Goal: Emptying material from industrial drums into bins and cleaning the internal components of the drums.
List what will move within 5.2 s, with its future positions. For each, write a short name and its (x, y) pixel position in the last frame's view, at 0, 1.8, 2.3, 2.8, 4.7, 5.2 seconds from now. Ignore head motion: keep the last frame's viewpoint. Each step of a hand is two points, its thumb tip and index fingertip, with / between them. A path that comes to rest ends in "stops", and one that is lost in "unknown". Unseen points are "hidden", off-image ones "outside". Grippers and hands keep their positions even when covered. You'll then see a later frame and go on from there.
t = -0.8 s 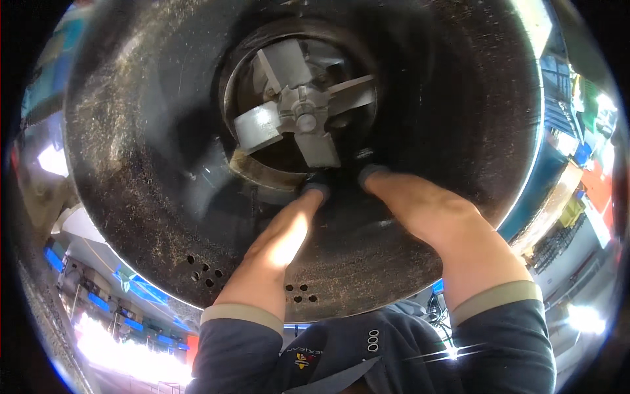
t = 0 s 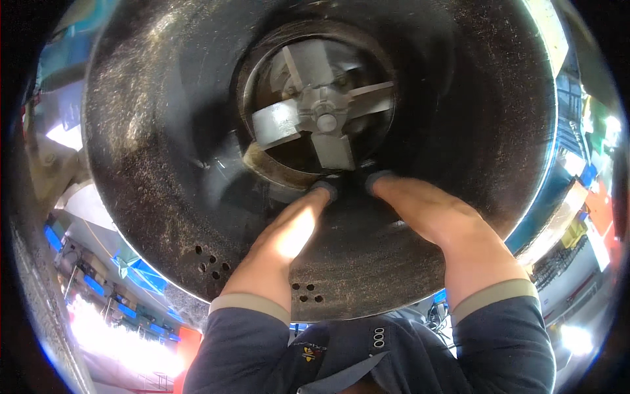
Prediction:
clump of brownish metal shavings: hidden (370, 175) (551, 282) (554, 270) hidden hidden
left hand: (356, 176)/(354, 173) (406, 152)/(422, 156) (556, 288)/(554, 280) (554, 264)/(557, 257) (351, 258)/(368, 241) (305, 235)/(305, 206)
right hand: (354, 175)/(362, 175) (478, 274)/(467, 261) (567, 309)/(562, 303) (552, 275)/(552, 272) (532, 301)/(540, 294) (443, 180)/(443, 166)

